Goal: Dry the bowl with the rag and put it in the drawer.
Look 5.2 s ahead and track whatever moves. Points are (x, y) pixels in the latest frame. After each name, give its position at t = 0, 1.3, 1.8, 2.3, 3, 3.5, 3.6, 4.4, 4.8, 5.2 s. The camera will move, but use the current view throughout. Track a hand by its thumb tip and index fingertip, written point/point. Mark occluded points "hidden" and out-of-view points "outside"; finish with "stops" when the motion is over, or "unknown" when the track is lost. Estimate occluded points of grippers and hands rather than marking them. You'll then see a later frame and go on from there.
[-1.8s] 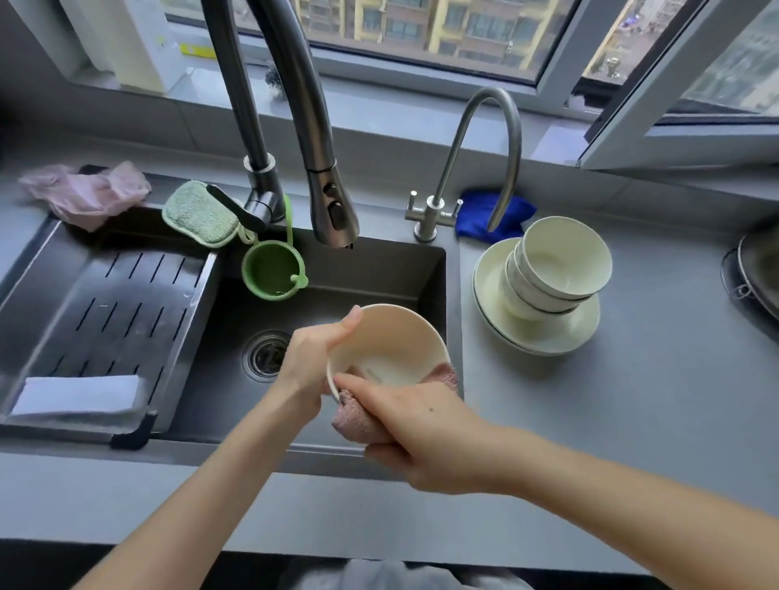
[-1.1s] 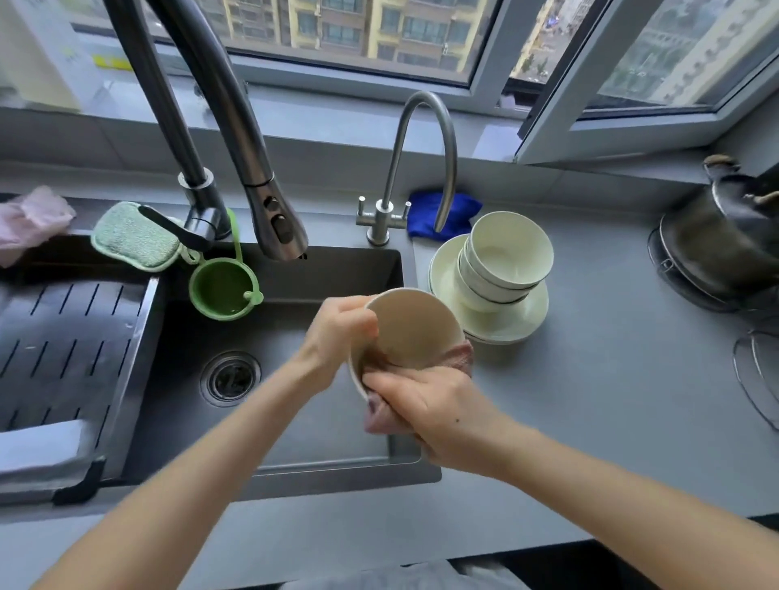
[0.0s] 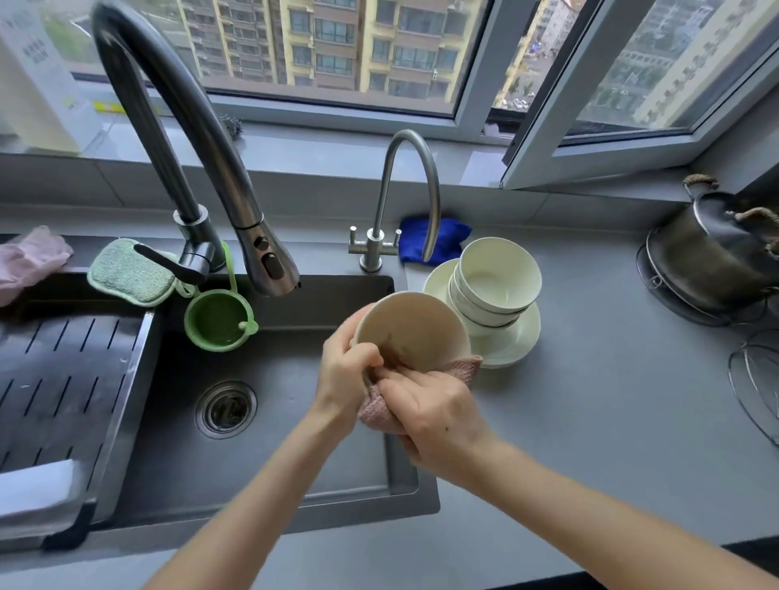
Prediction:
pink rag: (383, 409) (453, 324) (466, 381) (440, 334) (600, 465) hidden hidden hidden hidden hidden
cream ceramic bowl: (411, 341) (433, 356) (454, 333) (439, 316) (705, 542) hidden hidden hidden hidden hidden
left hand: (379, 365)/(401, 322) (422, 327)/(433, 340) (414, 316)/(428, 309) (407, 306)/(428, 303) (530, 410)/(523, 389) outside outside unknown
right hand: (392, 399)/(380, 392) (430, 330)/(439, 278) (445, 286)/(416, 301) (434, 328)/(463, 283) (625, 376)/(583, 372) unknown

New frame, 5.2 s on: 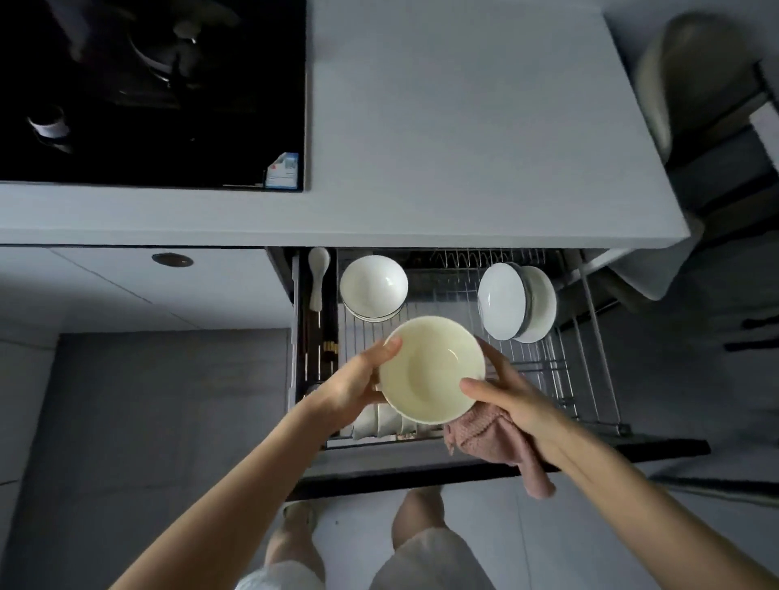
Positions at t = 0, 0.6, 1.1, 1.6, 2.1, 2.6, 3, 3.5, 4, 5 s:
pink rag: (493, 438) (521, 420) (501, 420) (287, 434) outside hidden hidden hidden hidden hidden
cream ceramic bowl: (431, 369) (492, 388) (472, 394) (472, 473) hidden hidden hidden hidden hidden hidden
left hand: (403, 333)/(415, 335) (379, 365)/(384, 366) (362, 383)/(368, 382) (250, 444)/(249, 418) unknown
right hand: (453, 390)/(463, 339) (480, 396)/(490, 378) (450, 386)/(476, 371) (225, 399)/(249, 395) unknown

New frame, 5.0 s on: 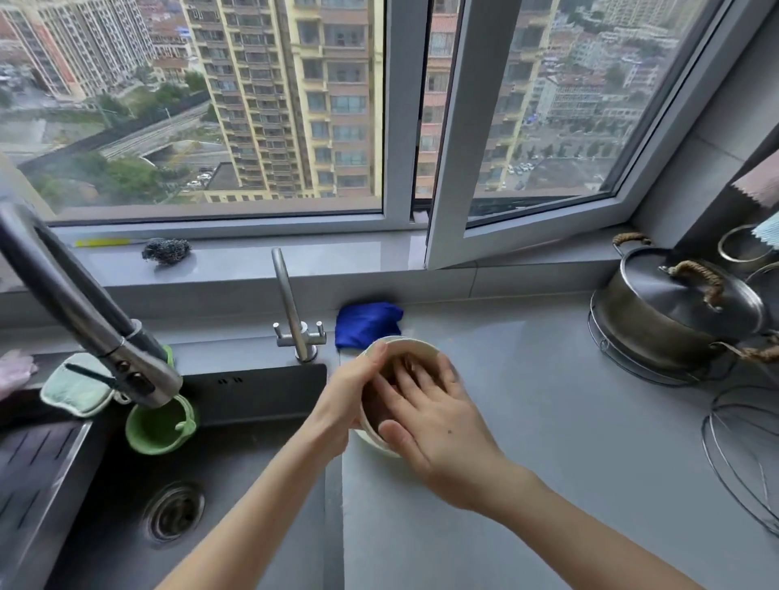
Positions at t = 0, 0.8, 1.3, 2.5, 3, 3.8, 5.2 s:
pink rag: (392, 392) (387, 467) (412, 455) (457, 473) (521, 461) hidden hidden
cream ceramic bowl: (404, 392) (426, 422) (432, 429) (469, 445) (501, 448) (552, 533) hidden
left hand: (392, 342)/(411, 358) (398, 375)/(407, 388) (409, 439)/(422, 407) (434, 469)/(448, 429) (472, 476)/(489, 465) (485, 558)/(522, 581) unknown
right hand: (381, 408)/(379, 375) (383, 481)/(368, 433) (416, 479)/(393, 453) (456, 508)/(442, 479) (540, 480)/(504, 457) (607, 446)/(557, 424) unknown

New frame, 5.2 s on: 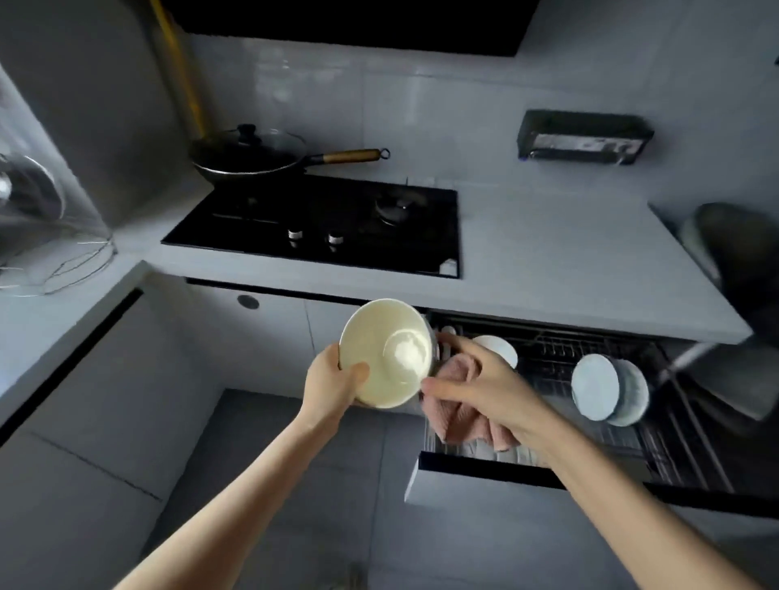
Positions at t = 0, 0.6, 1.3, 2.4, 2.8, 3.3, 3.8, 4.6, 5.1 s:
pink rag: (460, 408) (685, 424) (634, 479) (416, 370) (146, 384) outside outside outside outside
cream ceramic bowl: (387, 353) (636, 384) (618, 452) hidden hidden hidden hidden hidden hidden
left hand: (363, 368)/(361, 358) (564, 368)/(565, 364) (533, 401)/(534, 399) (358, 439)/(364, 428) outside/(15, 523) outside outside outside outside
right hand: (414, 385)/(428, 339) (650, 394)/(663, 366) (608, 459)/(616, 452) (400, 358)/(382, 338) (119, 370)/(107, 351) outside outside outside outside

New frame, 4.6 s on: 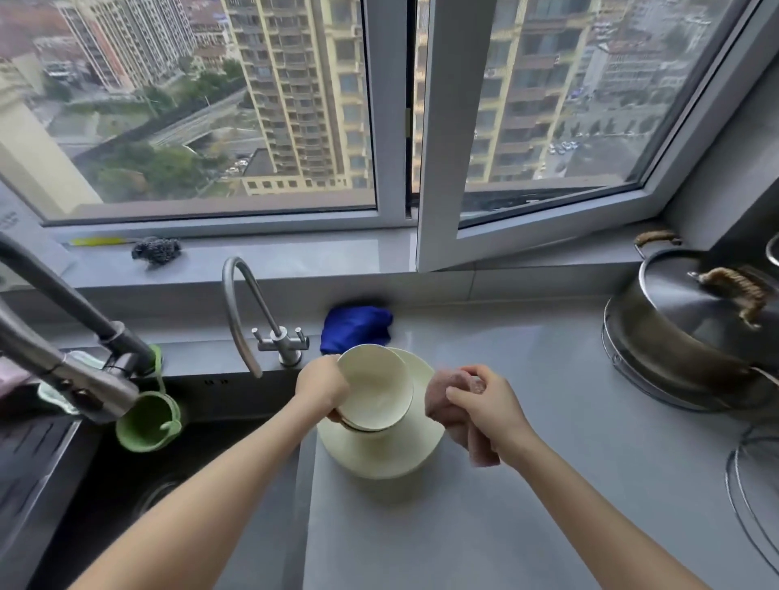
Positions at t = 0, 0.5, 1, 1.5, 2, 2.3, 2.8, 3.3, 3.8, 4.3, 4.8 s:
pink rag: (455, 411) (465, 399) (386, 397) (335, 499) (387, 486) (382, 565) (395, 551) (476, 432) (405, 402) (457, 447) (487, 378)
cream ceramic bowl: (372, 387) (380, 373) (361, 398) (381, 430) (394, 423) (379, 500) (392, 481) (410, 472) (370, 422) (389, 427) (432, 377)
left hand: (329, 386)/(344, 384) (338, 375)/(376, 332) (349, 348)/(366, 366) (353, 388)/(367, 408) (366, 444)/(384, 408) (359, 478)/(379, 461) (360, 471)/(382, 449) (374, 426)/(408, 419) (373, 421)/(400, 404) (369, 403)/(388, 401) (417, 370)/(444, 369)
right hand: (452, 393)/(451, 377) (461, 384)/(461, 365) (347, 456)/(350, 392) (317, 530)/(309, 433) (410, 484)/(371, 464) (397, 528)/(357, 535) (418, 531)/(374, 533) (461, 505)/(420, 439) (365, 455)/(386, 362) (436, 362)/(399, 385) (441, 400)/(470, 347)

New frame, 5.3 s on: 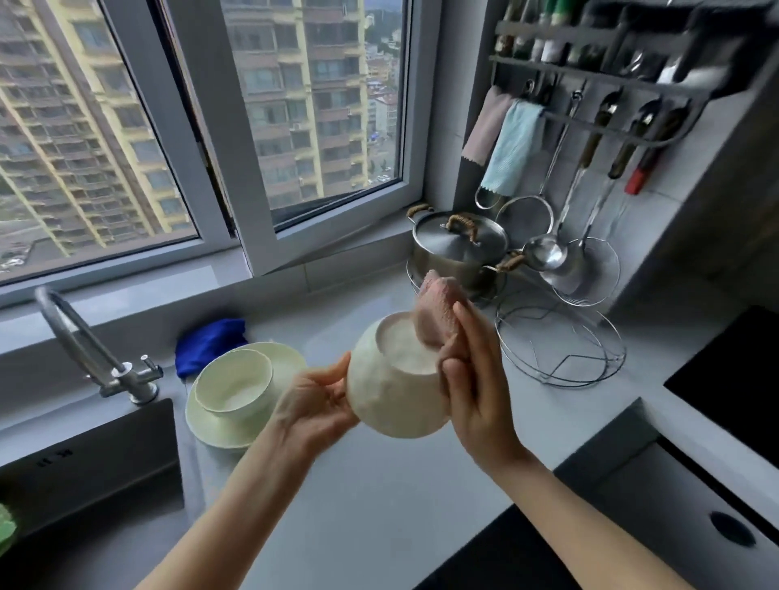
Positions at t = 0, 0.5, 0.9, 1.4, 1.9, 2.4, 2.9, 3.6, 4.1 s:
pink rag: (438, 316) (729, 472) outside hidden hidden hidden hidden hidden hidden
cream ceramic bowl: (400, 375) (734, 505) outside hidden hidden hidden hidden hidden hidden
left hand: (362, 376)/(377, 349) (733, 537)/(696, 528) outside unknown
right hand: (446, 345)/(442, 295) (742, 452)/(702, 423) outside unknown

